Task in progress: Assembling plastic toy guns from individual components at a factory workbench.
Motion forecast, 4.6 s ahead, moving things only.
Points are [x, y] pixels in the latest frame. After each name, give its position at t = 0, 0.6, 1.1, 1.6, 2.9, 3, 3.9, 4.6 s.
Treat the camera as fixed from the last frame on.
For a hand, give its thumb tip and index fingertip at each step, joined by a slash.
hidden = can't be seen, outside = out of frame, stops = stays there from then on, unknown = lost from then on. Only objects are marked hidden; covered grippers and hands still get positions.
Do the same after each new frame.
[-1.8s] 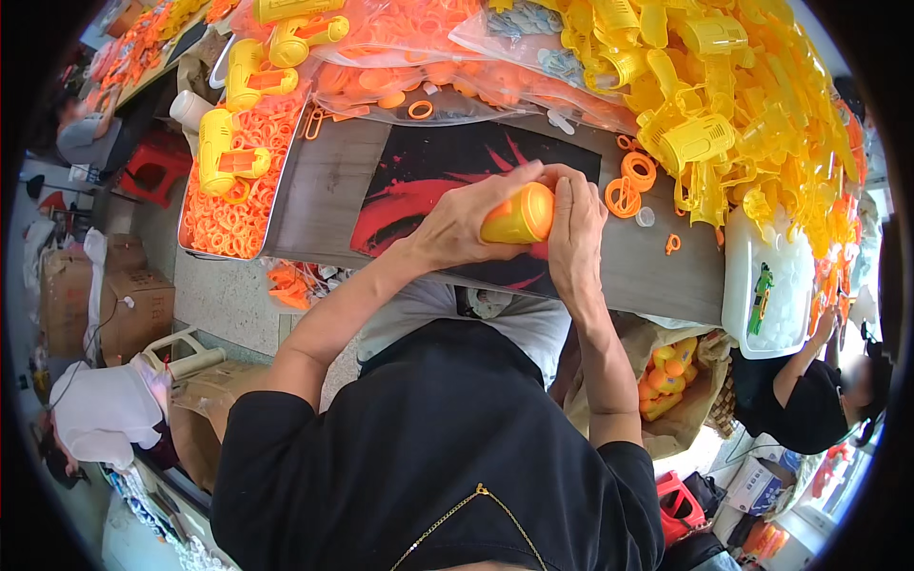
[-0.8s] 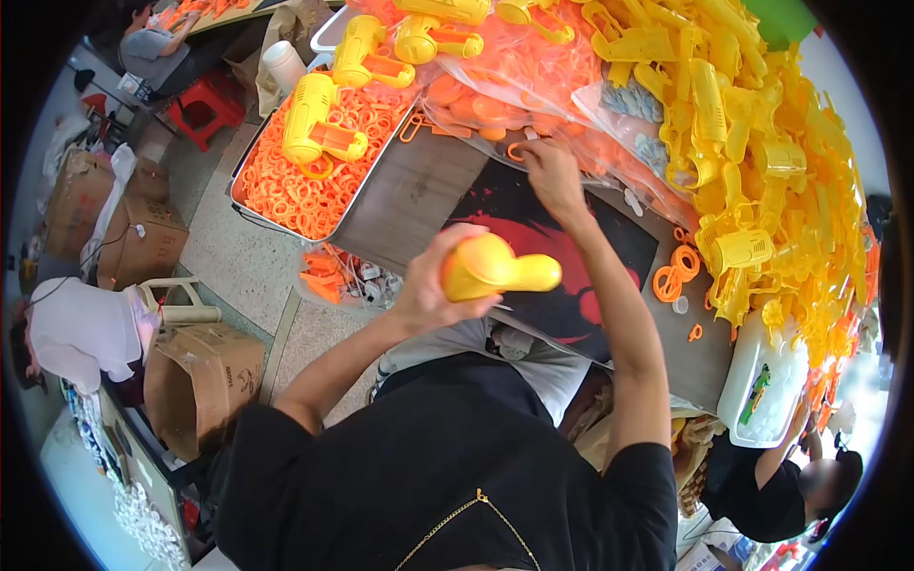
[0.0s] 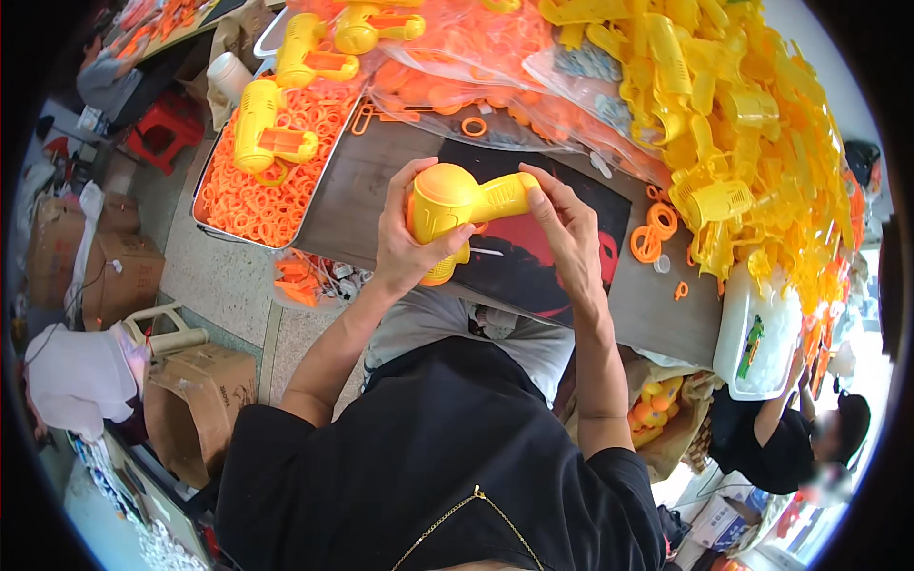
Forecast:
yellow toy gun: [457, 207] [516, 246] [516, 261] [391, 248] [521, 230] [526, 232] [561, 241] [523, 243]
left hand: [471, 229]/[432, 163] [529, 267]/[511, 196] [513, 315]/[543, 240] [369, 219]/[374, 197] [538, 236]/[514, 156] [553, 236]/[513, 152] [379, 140]/[366, 113] [523, 246]/[537, 232]
right hand: [531, 193]/[527, 171] [580, 185]/[552, 205] [559, 247]/[556, 263] [480, 131]/[482, 124] [537, 226]/[543, 219] [552, 226]/[562, 213] [602, 226]/[602, 212] [547, 219]/[546, 214]

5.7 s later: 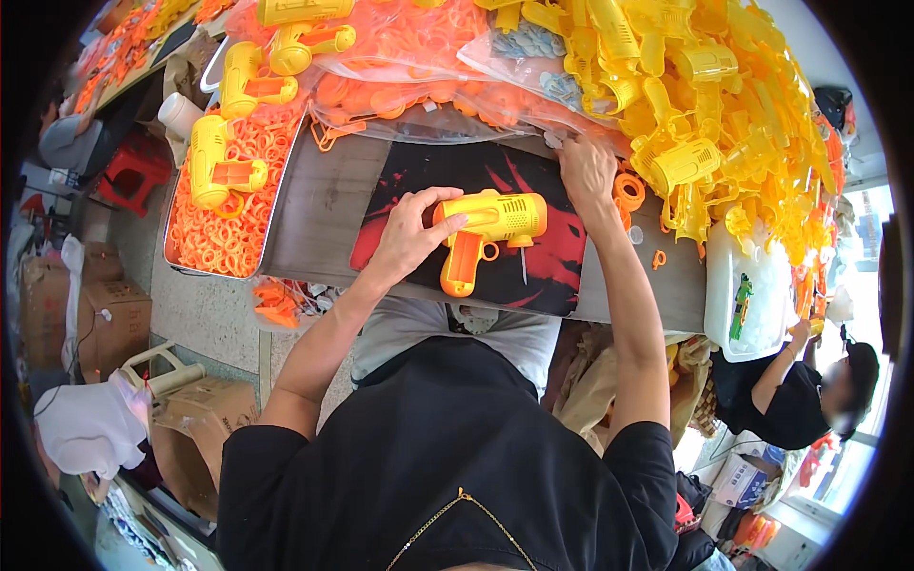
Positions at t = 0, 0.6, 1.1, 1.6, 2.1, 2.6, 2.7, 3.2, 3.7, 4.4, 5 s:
blue label sticker: [554, 140] [548, 167] [532, 184] [527, 215] [484, 211] [478, 215] [476, 215] [472, 215] hidden hidden hidden
orange oval loop: [321, 136] [321, 136] [321, 136] [321, 136] [321, 136] [321, 136] [321, 136] [321, 136] [321, 136] [375, 143] [426, 153]
left hand: [464, 219]/[459, 194] [517, 170]/[519, 144] [521, 190]/[526, 162] [464, 223]/[463, 204] [467, 222]/[467, 205] [465, 228]/[469, 208] [465, 227]/[473, 207] [460, 234]/[481, 218] [455, 229]/[449, 175] [334, 154]/[324, 139] [401, 174]/[401, 163]
right hand: [563, 148]/[568, 152] [556, 177]/[546, 175] [551, 194]/[548, 195] [546, 214]/[551, 216] [504, 208]/[514, 199] [508, 232]/[492, 205] [512, 232]/[497, 205] [491, 212]/[490, 191] [500, 242]/[499, 185] [507, 214]/[509, 186] [474, 167]/[480, 142]

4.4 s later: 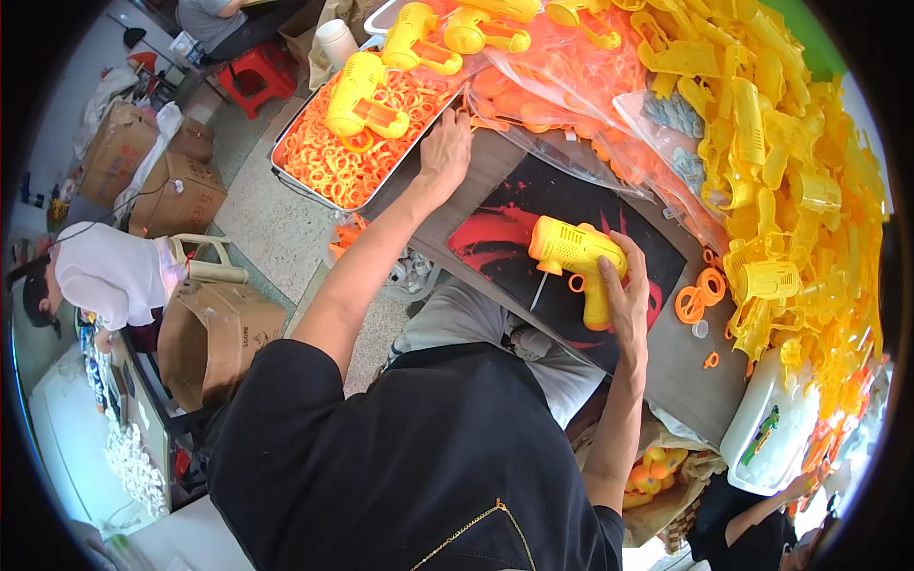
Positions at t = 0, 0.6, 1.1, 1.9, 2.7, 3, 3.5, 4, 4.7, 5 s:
yellow toy gun: [583, 260] [577, 259] [585, 261] [596, 269] [605, 280] [600, 269] stops
blue label sticker: hidden hidden hidden hidden [648, 258] [645, 272] [627, 269] [631, 268] [605, 259] [605, 258]
orange oval loop: [513, 145] [559, 175] [613, 226] stops
orange plastic strip: hidden [552, 167] [599, 254] [585, 254] hidden hidden hidden hidden hidden hidden
left hand: [469, 140]/[466, 123] [529, 184]/[534, 174] [574, 226]/[587, 210] [593, 258]/[593, 233] [645, 263]/[628, 256] [607, 259]/[607, 237] [587, 263]/[592, 246] stops
right hand: [603, 260]/[614, 237] [595, 206]/[608, 187] [610, 252]/[617, 250] [665, 219]/[668, 219] [663, 252]/[667, 250] [665, 274]/[660, 283] [639, 268]/[640, 278] [642, 273]/[650, 285] [623, 278]/[625, 267] [605, 281]/[600, 257]

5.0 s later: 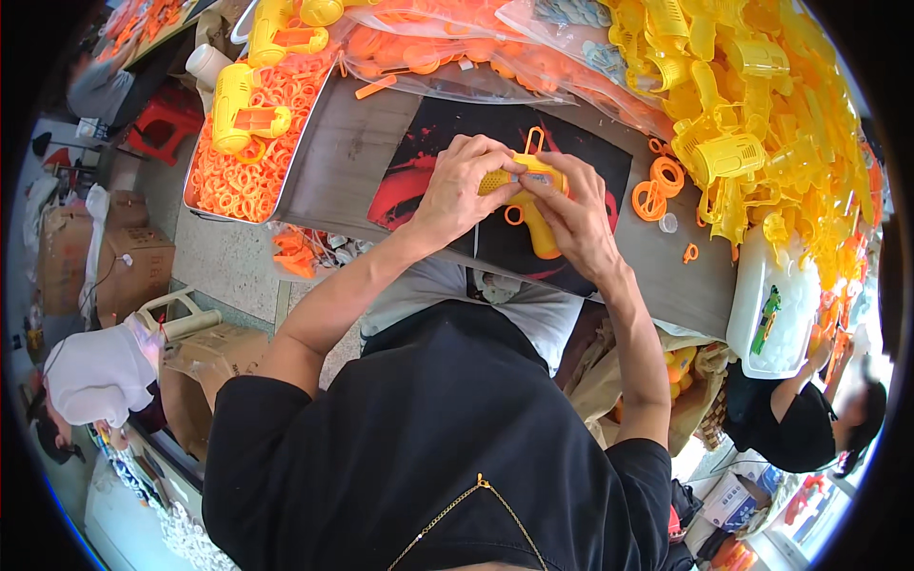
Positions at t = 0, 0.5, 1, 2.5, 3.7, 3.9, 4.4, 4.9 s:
yellow toy gun: [528, 191] [527, 190] [573, 314] hidden hidden hidden hidden hidden
yellow toy gun: [241, 111] [241, 111] [241, 111] [203, 118] [459, 147] [474, 156] [554, 184] [552, 171]
orange nozzle ring: [648, 201] [648, 201] [648, 201] [648, 201] [597, 160] [575, 190] [597, 175] [594, 167]
blue label sticker: [536, 178] [528, 179] [595, 318] hidden hidden hidden hidden hidden
left hand: [513, 190]/[516, 169] [511, 193]/[517, 172] [428, 173]/[439, 158] [191, 102]/[189, 102] [481, 183]/[470, 115] [491, 195]/[482, 125] [549, 227]/[562, 150] [557, 211]/[571, 141]
right hand: [544, 202]/[529, 178] [542, 174]/[537, 159] [587, 335]/[615, 299] [606, 222]/[607, 212] [585, 167]/[607, 149] [569, 191]/[594, 161] [598, 204]/[602, 135] [597, 204]/[589, 133]

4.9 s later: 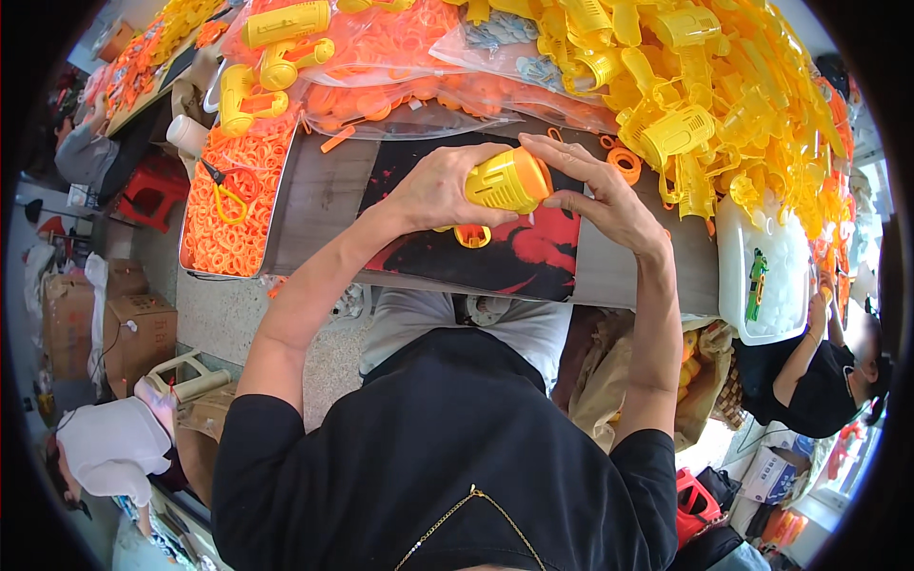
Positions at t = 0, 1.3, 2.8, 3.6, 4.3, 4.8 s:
yellow toy gun: [500, 187] [346, 260] [432, 158] [464, 215] [466, 206] [440, 192]
orange nozzle ring: [533, 174] [375, 221] [400, 123] hidden hidden hidden
left hand: [512, 223]/[515, 156] [380, 277]/[367, 192] [451, 171]/[410, 128] [464, 241]/[446, 181] [472, 233]/[446, 176] [453, 189]/[428, 153]
right hand: [548, 209]/[526, 144] [378, 159]/[372, 153] [452, 199]/[471, 152] [643, 191]/[645, 178] [652, 190]/[651, 176] [642, 208]/[642, 192]

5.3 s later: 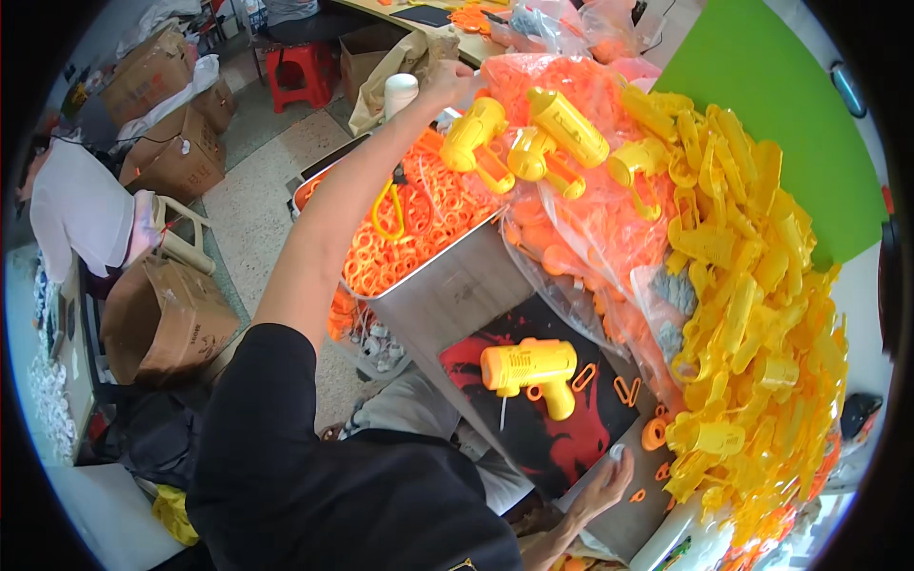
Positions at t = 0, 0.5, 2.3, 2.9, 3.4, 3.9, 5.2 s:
yellow toy gun: [531, 370] [531, 370] [531, 370] [531, 370] [531, 370] [531, 370] [571, 393]
handful of orange round caps: hidden hidden hidden [457, 90] [528, 123] [635, 414] [636, 403]
left hand: [476, 79]/[478, 74] [517, 116]/[528, 103] [474, 127]/[472, 110] [473, 76]/[462, 55] [542, 118]/[552, 99] [635, 427]/[662, 394] [550, 420]/[583, 370]
right hand: [611, 465]/[626, 453] [590, 476]/[604, 468] [576, 477]/[582, 469] [582, 475]/[586, 467] [582, 462]/[591, 454] [580, 459]/[602, 451] [641, 422]/[643, 415]

